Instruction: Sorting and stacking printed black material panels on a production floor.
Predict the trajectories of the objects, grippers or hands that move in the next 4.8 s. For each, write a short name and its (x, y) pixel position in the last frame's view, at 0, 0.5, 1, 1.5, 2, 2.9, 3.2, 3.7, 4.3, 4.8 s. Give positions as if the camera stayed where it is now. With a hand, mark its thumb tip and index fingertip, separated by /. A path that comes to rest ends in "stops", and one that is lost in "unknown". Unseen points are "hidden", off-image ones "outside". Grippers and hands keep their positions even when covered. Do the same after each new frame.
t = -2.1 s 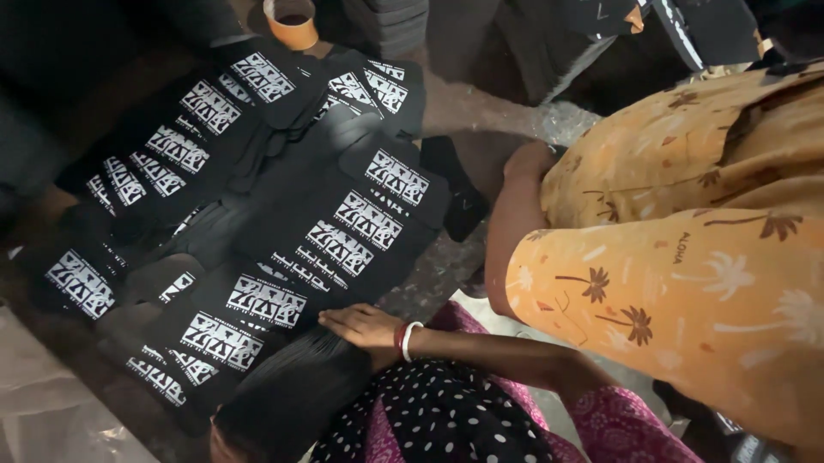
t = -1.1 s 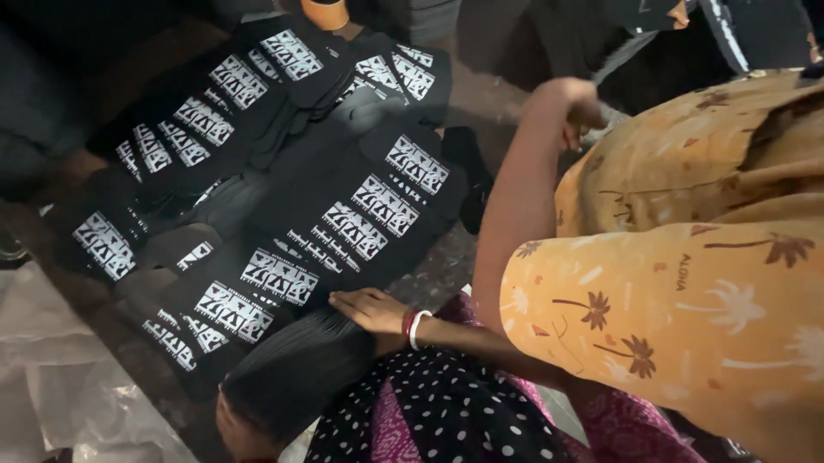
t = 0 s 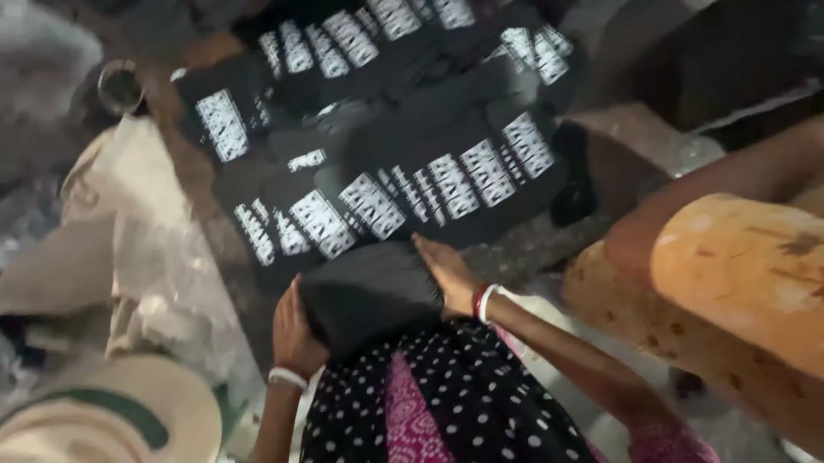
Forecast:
stack of printed black panels: (369, 296) (375, 262) (376, 265) (378, 288) (374, 289) (357, 291) (342, 298) (346, 295) (353, 293) (354, 294)
left hand: (329, 321)/(293, 276) (344, 319)/(292, 259) (354, 325)/(314, 259) (332, 336)/(308, 275) (337, 327)/(313, 281) (337, 326)/(299, 273) (336, 323)/(305, 272) (338, 319)/(304, 268) (342, 319)/(308, 263) (344, 329)/(298, 283)
right hand: (421, 304)/(414, 239) (425, 306)/(427, 213) (428, 300)/(422, 205) (437, 306)/(419, 233) (431, 306)/(418, 241) (411, 331)/(397, 231) (352, 329)/(350, 245) (325, 323)/(318, 245) (367, 318)/(321, 255) (381, 321)/(336, 262)

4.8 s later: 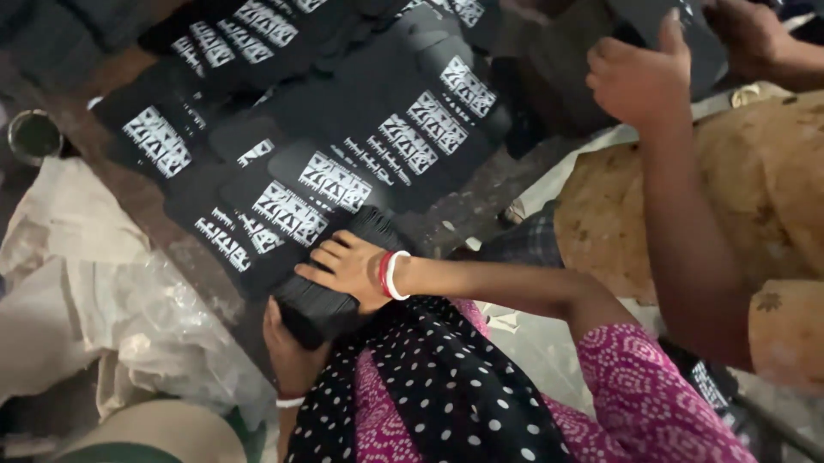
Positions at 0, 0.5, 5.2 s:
stack of printed black panels: (328, 293) (294, 282) (334, 302)
left hand: (332, 330)/(270, 299) (327, 333)/(306, 308) unknown
right hand: (362, 310)/(297, 267) (330, 314)/(313, 219) (372, 325)/(312, 281)

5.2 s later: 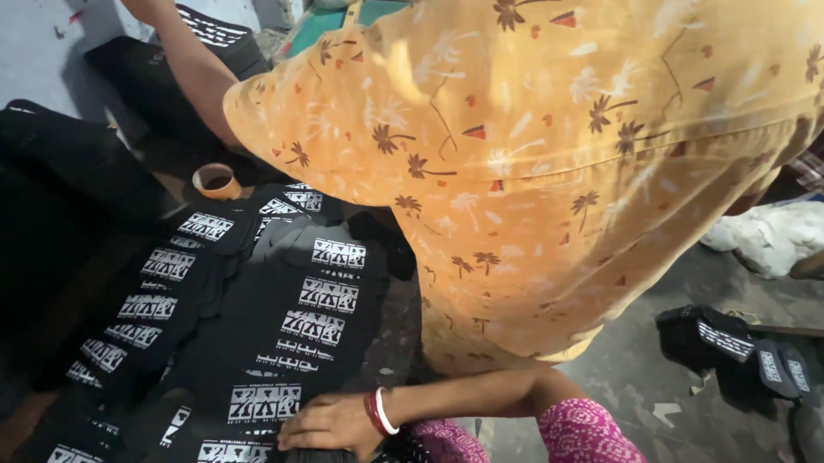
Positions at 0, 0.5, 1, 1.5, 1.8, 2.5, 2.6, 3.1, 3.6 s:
stack of printed black panels: (315, 455) (307, 445) outside outside outside outside outside outside outside
right hand: (361, 461)/(286, 445) (360, 459)/(282, 423) (333, 459)/(268, 410) (340, 437)/(290, 398) (331, 438)/(294, 403) (335, 443)/(288, 397) (335, 445)/(286, 394) (334, 455)/(289, 397) (307, 455)/(316, 413)

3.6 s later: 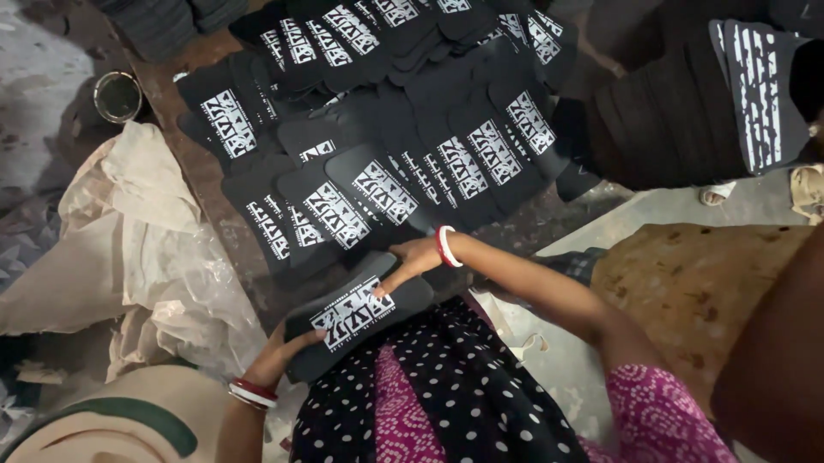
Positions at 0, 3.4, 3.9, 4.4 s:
roll of brown tape: hidden outside outside (92, 109)
right hand: (384, 295)/(391, 266) outside outside (163, 125)/(152, 111)

